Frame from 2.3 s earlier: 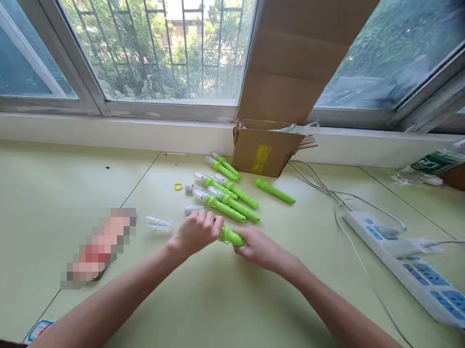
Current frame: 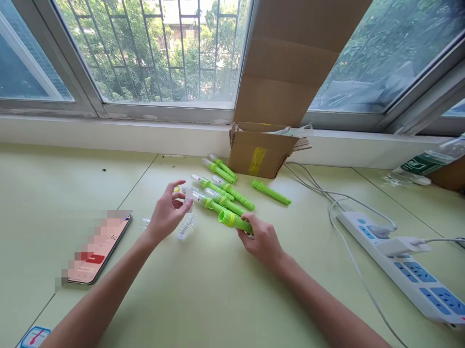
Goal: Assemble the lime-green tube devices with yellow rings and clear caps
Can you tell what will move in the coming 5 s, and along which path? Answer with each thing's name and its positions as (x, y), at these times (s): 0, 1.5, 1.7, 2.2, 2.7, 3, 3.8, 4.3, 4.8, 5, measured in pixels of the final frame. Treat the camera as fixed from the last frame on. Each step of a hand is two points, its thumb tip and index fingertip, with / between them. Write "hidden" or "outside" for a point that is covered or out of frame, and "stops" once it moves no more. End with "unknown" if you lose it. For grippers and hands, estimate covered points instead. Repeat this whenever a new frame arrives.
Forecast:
lime-green tube body: (235, 221) (234, 223) (233, 223) (232, 231) (237, 225) (239, 225) (233, 225) stops
clear plastic cap: (187, 226) (187, 226) (187, 226) (187, 226) (182, 197) (192, 205) (205, 217) stops
white insert with red dot: (188, 193) (211, 209) (211, 210) (213, 217) (215, 209) (216, 210) (210, 219) stops
left hand: (193, 201)/(189, 184) (213, 210)/(210, 204) (217, 214)/(215, 208) (208, 208)/(213, 200) (185, 200)/(184, 189) (196, 202)/(194, 199) (210, 211)/(210, 216) (211, 216)/(211, 212) (207, 213)/(209, 211) (208, 214)/(209, 212)
right hand: (242, 231)/(242, 224) (235, 232)/(232, 220) (236, 232)/(232, 220) (233, 240)/(230, 242) (236, 234)/(233, 233) (238, 233)/(233, 226) (236, 234)/(234, 221) (239, 235)/(238, 217) (242, 226)/(242, 213) (241, 227)/(238, 217)

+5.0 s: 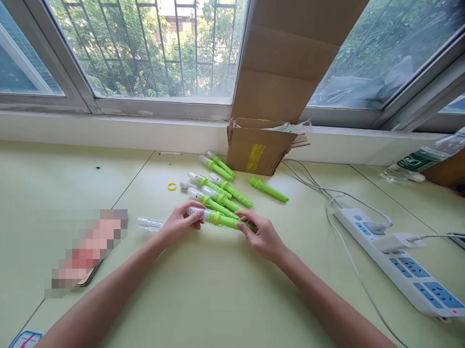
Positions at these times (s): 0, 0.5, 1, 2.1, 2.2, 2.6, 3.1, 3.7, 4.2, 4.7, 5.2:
lime-green tube body: (230, 222) (227, 235) (225, 224) (229, 236) (231, 239) (230, 231) (231, 237) (237, 184) (226, 174) (227, 180) (227, 180)
clear plastic cap: (200, 214) (197, 219) (199, 222) (208, 227) (209, 229) (208, 231) (212, 231) (213, 172) (207, 170) stops
left hand: (205, 212)/(206, 211) (201, 209)/(199, 218) (196, 224)/(191, 228) (198, 217)/(201, 223) (203, 218)/(202, 225) (206, 243)/(201, 241) (199, 225)/(204, 228) (221, 247)/(223, 245) (221, 246)/(220, 242) stops
right hand: (239, 225)/(235, 215) (227, 232)/(227, 250) (238, 229)/(224, 220) (235, 244)/(239, 248) (234, 254)/(239, 255) (241, 223)/(241, 229) (240, 238)/(242, 243) (239, 190)/(241, 183) (224, 177)/(227, 176) (228, 175)/(227, 173) (228, 241)/(233, 248)

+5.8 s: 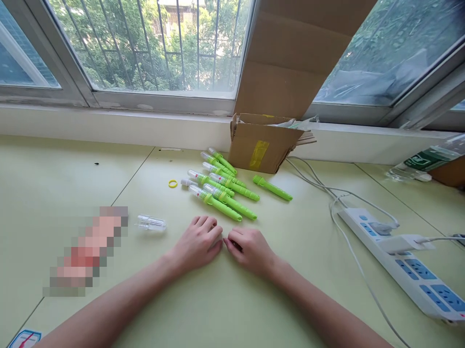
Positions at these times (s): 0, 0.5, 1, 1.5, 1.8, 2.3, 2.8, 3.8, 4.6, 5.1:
lime-green tube body: (272, 189) (272, 189) (272, 189) (272, 189) (272, 189) (272, 189) (272, 189) (256, 197) (228, 226) (228, 228)
yellow ring: (173, 183) (173, 183) (173, 183) (173, 183) (173, 184) (172, 184) (171, 183) (208, 218) stops
white insert with grey end: (185, 183) (185, 183) (185, 183) (187, 189) (183, 196) (178, 198) stops
left hand: (219, 240)/(219, 238) (218, 238)/(217, 237) (180, 193)/(182, 186) (186, 192)/(187, 178) (186, 197)/(187, 186) (167, 182)/(173, 182) (175, 182)/(174, 184) (210, 224)/(207, 209) (209, 223)/(205, 216) (211, 222)/(210, 219)
right hand: (228, 242)/(235, 249) (228, 241)/(231, 246) (230, 240)/(230, 246) (229, 240)/(230, 245) (230, 240)/(230, 245) (230, 239)/(230, 244) (255, 210)/(253, 208) (260, 209)/(259, 196) (236, 236)/(230, 224) (235, 237)/(228, 224)

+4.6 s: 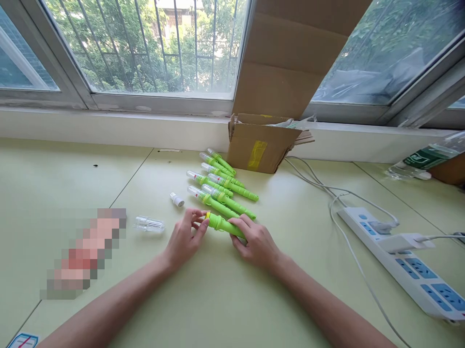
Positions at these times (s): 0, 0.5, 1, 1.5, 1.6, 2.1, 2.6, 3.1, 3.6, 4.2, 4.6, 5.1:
yellow ring: (208, 217) (209, 219) (214, 227) (216, 228) (216, 228) (214, 226) (218, 220) (219, 224) (221, 218) (219, 220) (221, 221) (224, 221)
left hand: (208, 223)/(204, 217) (210, 223)/(209, 220) (215, 235)/(212, 231) (216, 235)/(214, 236) (217, 235)/(213, 236) (208, 232)/(211, 236) (217, 230)/(215, 229) (218, 234)/(213, 231) (220, 229)/(218, 229) (214, 230)/(215, 230) (215, 232)/(219, 233) (217, 231)/(220, 228)
right hand: (236, 237)/(229, 224) (234, 237)/(227, 225) (226, 242)/(224, 220) (223, 238)/(218, 222) (222, 238)/(218, 222) (221, 235)/(217, 219) (223, 234)/(222, 215) (225, 239)/(221, 218) (225, 231)/(224, 210) (227, 233)/(221, 210) (226, 235)/(222, 211) (227, 235)/(225, 209)

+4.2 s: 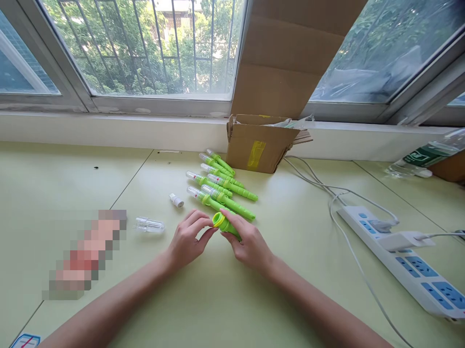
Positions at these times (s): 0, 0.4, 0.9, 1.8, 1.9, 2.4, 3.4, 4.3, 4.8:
lime-green tube body: (228, 226) (228, 226) (231, 225) (229, 223) (227, 222) (224, 217) (223, 214) (228, 213) (224, 215)
yellow ring: (219, 220) (220, 221) (223, 221) (221, 218) (221, 217) (219, 213) (214, 207) (219, 207) (215, 209)
left hand: (213, 230)/(214, 230) (215, 233)/(219, 233) (216, 231)/(219, 228) (218, 230)/(220, 231) (216, 227)/(218, 229) (215, 222)/(216, 224) (210, 216)/(209, 219) (212, 216)/(213, 215) (211, 218)/(211, 219)
right hand: (226, 233)/(220, 211) (226, 235)/(221, 211) (226, 235)/(224, 209) (226, 229)/(222, 208) (226, 228)/(223, 208) (233, 228)/(225, 208) (232, 238)/(219, 216) (235, 229)/(225, 213) (236, 233)/(222, 218)

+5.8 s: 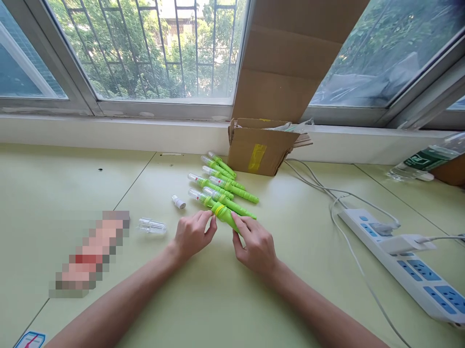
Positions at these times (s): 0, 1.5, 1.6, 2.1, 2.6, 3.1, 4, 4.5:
right hand: (238, 230)/(232, 212) (244, 228)/(231, 213) (240, 230)/(230, 213) (247, 230)/(229, 217) (239, 235)/(224, 223) (243, 228)/(227, 216) (236, 234)/(226, 226) (243, 227)/(227, 216)

